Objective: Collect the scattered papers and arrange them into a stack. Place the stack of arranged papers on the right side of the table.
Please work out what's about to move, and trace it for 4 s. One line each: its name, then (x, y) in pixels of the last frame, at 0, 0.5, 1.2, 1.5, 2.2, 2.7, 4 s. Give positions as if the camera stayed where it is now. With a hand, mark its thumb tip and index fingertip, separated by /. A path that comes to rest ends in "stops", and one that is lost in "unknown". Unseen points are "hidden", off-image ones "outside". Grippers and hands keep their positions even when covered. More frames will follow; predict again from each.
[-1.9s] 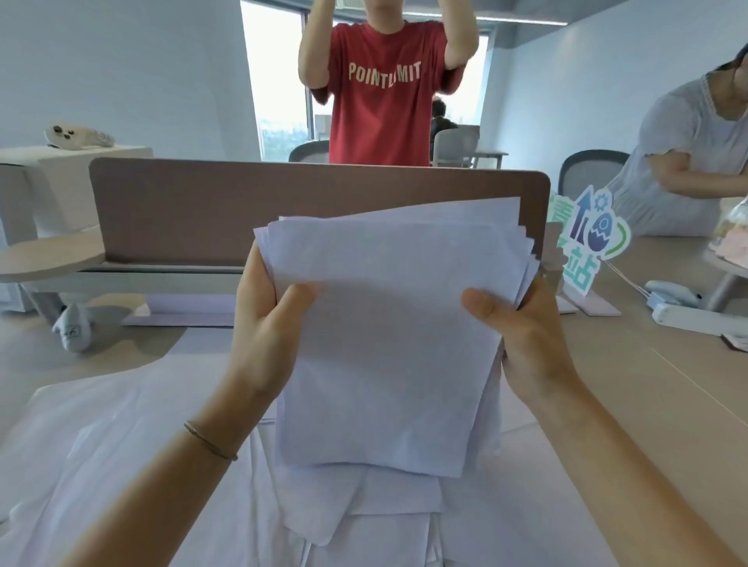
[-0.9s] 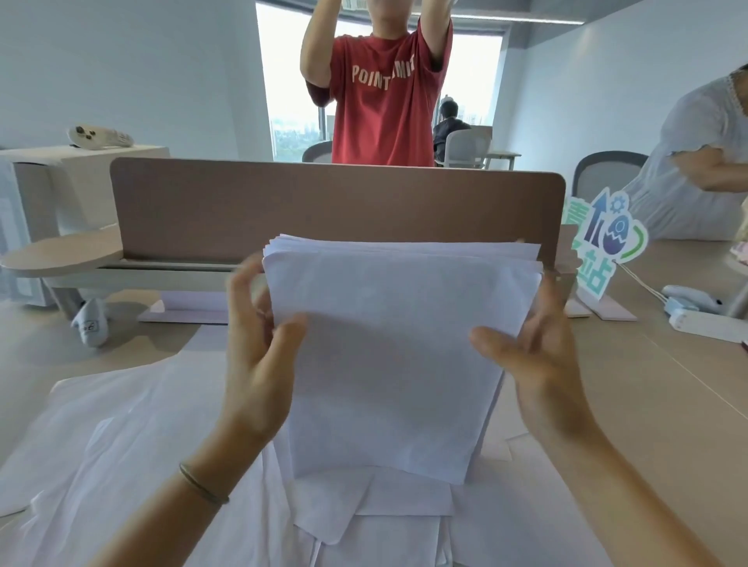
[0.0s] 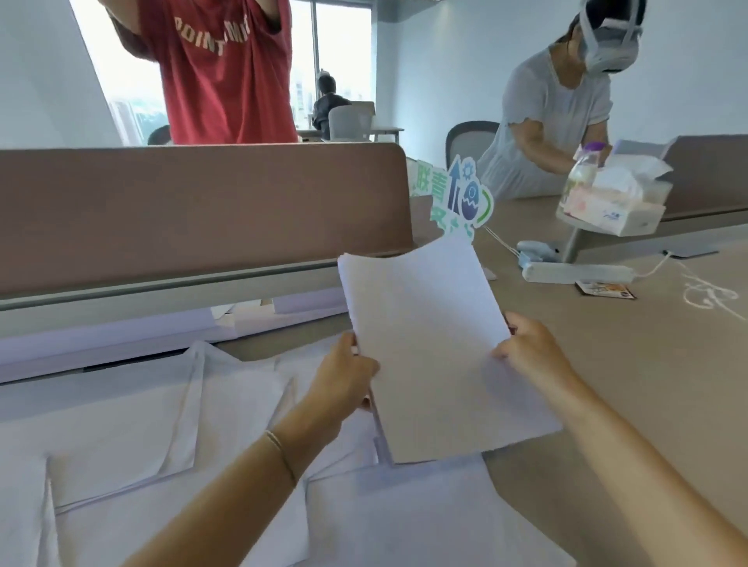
neat stack of white paper: (438, 348) (469, 363) (457, 364) stops
bundle of white paper sheets: (286, 438) (286, 438) (262, 482) (265, 483) (267, 473) (271, 468) (188, 506)
left hand: (370, 366)/(374, 347) (410, 364)/(412, 358) (186, 520)/(201, 462) (177, 548)/(191, 473) (152, 545)/(172, 473) (179, 524)/(188, 461) outside
right hand: (498, 357)/(488, 346) (519, 348)/(509, 328) (278, 443)/(290, 413) (290, 442)/(306, 399) (344, 432)/(362, 391) (309, 398)/(345, 343) (168, 462)/(204, 384)

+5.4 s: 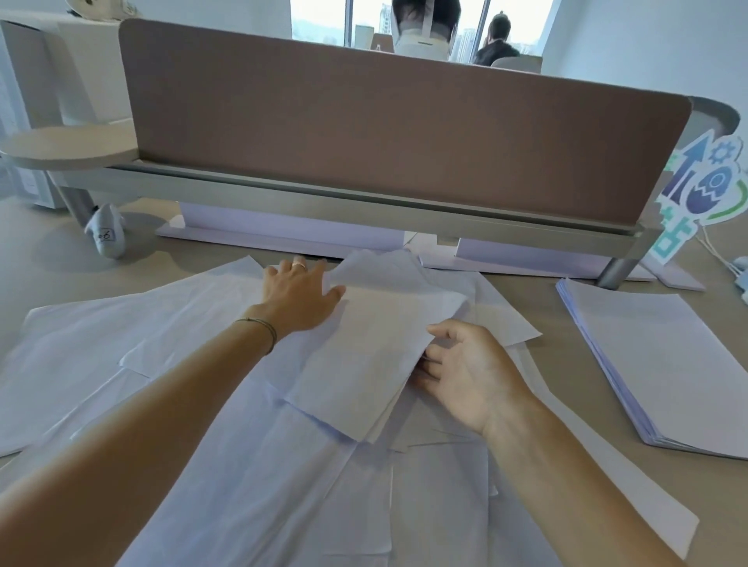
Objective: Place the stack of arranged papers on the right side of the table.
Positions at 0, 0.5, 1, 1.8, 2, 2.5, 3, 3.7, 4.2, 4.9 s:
bundle of white paper sheets: (374, 357) (415, 375) (430, 420) (451, 402) (456, 399) (475, 381) (642, 329) outside (531, 155) (493, 210)
left hand: (338, 286)/(320, 273) (333, 335)/(311, 301) (361, 384)/(336, 328) (362, 367)/(340, 326) (378, 361)/(364, 323) (297, 362)/(293, 332) (433, 330)/(398, 292) (681, 297)/(645, 258) (381, 252)/(358, 223) (388, 235)/(376, 203)
right hand: (426, 337)/(411, 328) (459, 351)/(459, 328) (477, 371)/(503, 320) (502, 339)/(492, 345) (506, 342)/(487, 344) (544, 368)/(539, 350) outside outside (595, 242)/(595, 232) (566, 261)/(563, 227)

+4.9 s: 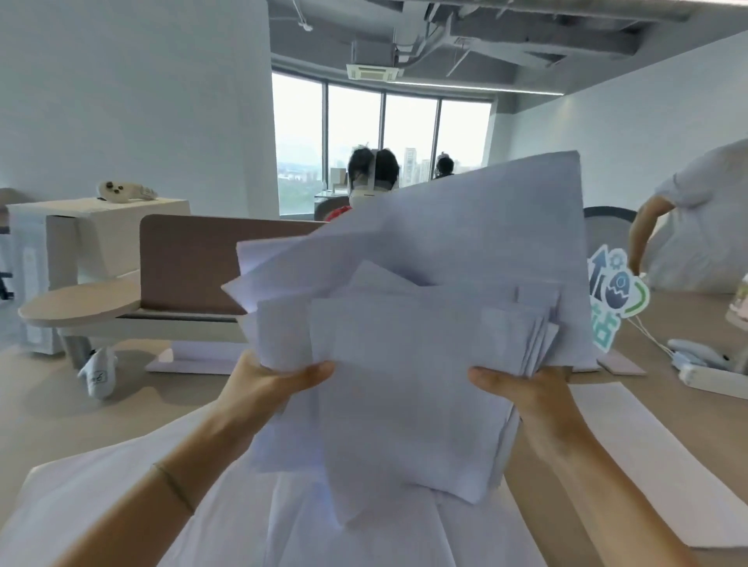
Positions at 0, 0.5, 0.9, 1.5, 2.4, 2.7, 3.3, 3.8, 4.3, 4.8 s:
bundle of white paper sheets: (415, 345) (424, 390) (425, 348) (419, 342) (425, 361) (431, 377) (432, 394) (415, 459) (393, 450) (387, 448)
left hand: (337, 372)/(330, 344) (355, 423)/(350, 386) (339, 383)/(330, 354) (344, 363)/(338, 343) (314, 430)/(311, 388) (322, 409)/(274, 360) (362, 408)/(348, 387) (346, 458)/(352, 440) (321, 435)/(328, 420) (322, 431)/(323, 419)
right hand: (472, 380)/(468, 353) (492, 404)/(487, 364) (508, 365)/(509, 323) (486, 334)/(495, 323) (516, 416)/(497, 382) (507, 362)/(506, 343) (491, 364)/(491, 355) (477, 385)/(474, 373) (479, 435)/(473, 407) (475, 427)/(471, 418)

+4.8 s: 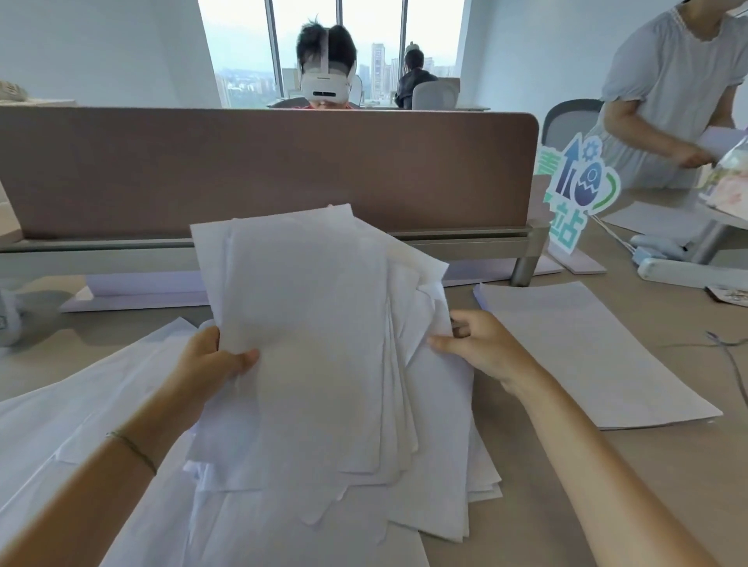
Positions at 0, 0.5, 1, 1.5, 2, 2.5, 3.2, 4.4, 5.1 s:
bundle of white paper sheets: (333, 368) (329, 399) (309, 391) (288, 412) (302, 397) (296, 355) (278, 395) (302, 308) (282, 302)
left hand: (258, 358)/(262, 345) (252, 392)/(253, 382) (256, 402)/(262, 381) (217, 342)/(250, 363) (254, 389)/(260, 368) (237, 364)/(238, 350) (238, 399)/(242, 389) (243, 268)/(243, 258) (246, 214)/(193, 137)
right hand: (426, 338)/(423, 329) (430, 365)/(422, 346) (451, 253)/(472, 274) (270, 376)/(302, 380) (412, 342)/(435, 323) (424, 342)/(437, 324) (456, 245)/(452, 247) (401, 305)/(406, 266) (410, 253)/(410, 177)

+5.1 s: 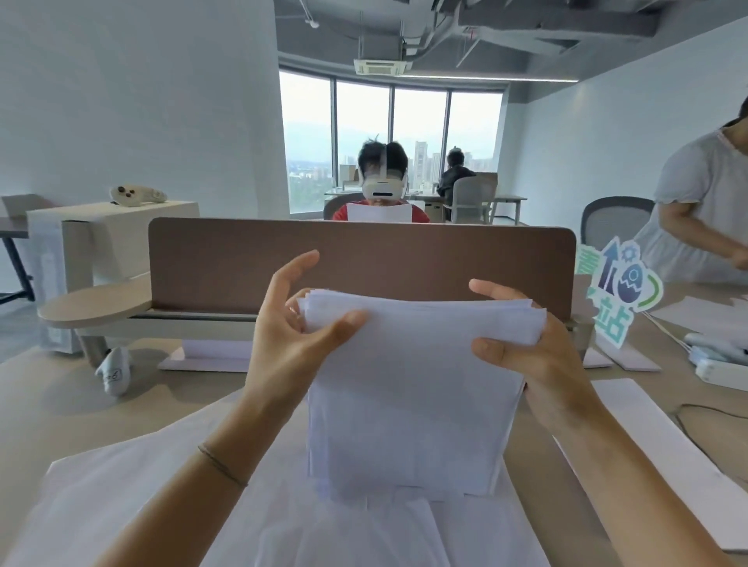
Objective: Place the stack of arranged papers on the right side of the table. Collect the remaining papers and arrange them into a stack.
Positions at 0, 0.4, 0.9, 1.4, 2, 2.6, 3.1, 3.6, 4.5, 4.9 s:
bundle of white paper sheets: (415, 392) (415, 363) (407, 392) (402, 406) (456, 375) (632, 458) (631, 463) (617, 447) stops
bundle of creased white paper sheets: (257, 503) (257, 503) (257, 503) (257, 503) (257, 503) (257, 503) (257, 503) (257, 503) outside (274, 551)
left hand: (360, 318)/(323, 259) (363, 361)/(353, 331) (351, 379)/(351, 347) (292, 377)/(325, 393) (406, 408)/(409, 379) (577, 456)/(585, 448) (613, 436)/(565, 406) (442, 419)/(439, 393) (292, 508)/(259, 460) (303, 484)/(290, 437)
right hand: (475, 351)/(474, 292) (452, 373)/(464, 344) (453, 409)/(451, 372) (442, 411)/(450, 383) (511, 407)/(508, 393) (724, 485)/(728, 470) (726, 473)/(709, 457) (485, 492)/(465, 453) (418, 423)/(425, 410) (450, 432)/(460, 427)

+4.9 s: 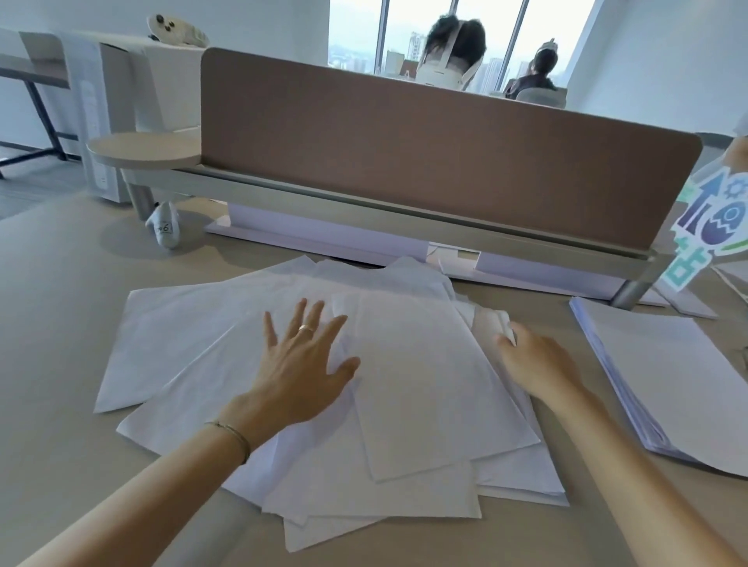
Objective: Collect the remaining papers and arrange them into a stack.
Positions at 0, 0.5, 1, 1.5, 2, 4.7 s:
bundle of creased white paper sheets: (351, 392) (366, 388) (381, 380) (390, 377) (433, 381) (583, 257)
left hand: (355, 352)/(342, 310) (349, 337)/(332, 307) (328, 340)/(324, 313) (264, 317)/(258, 320) (355, 358)/(335, 316) (448, 274)/(443, 267)
right hand: (502, 333)/(509, 332) (478, 334)/(484, 309) (479, 344)/(467, 341) (470, 357)/(457, 338) (467, 353)/(468, 347) (572, 287)/(586, 262)

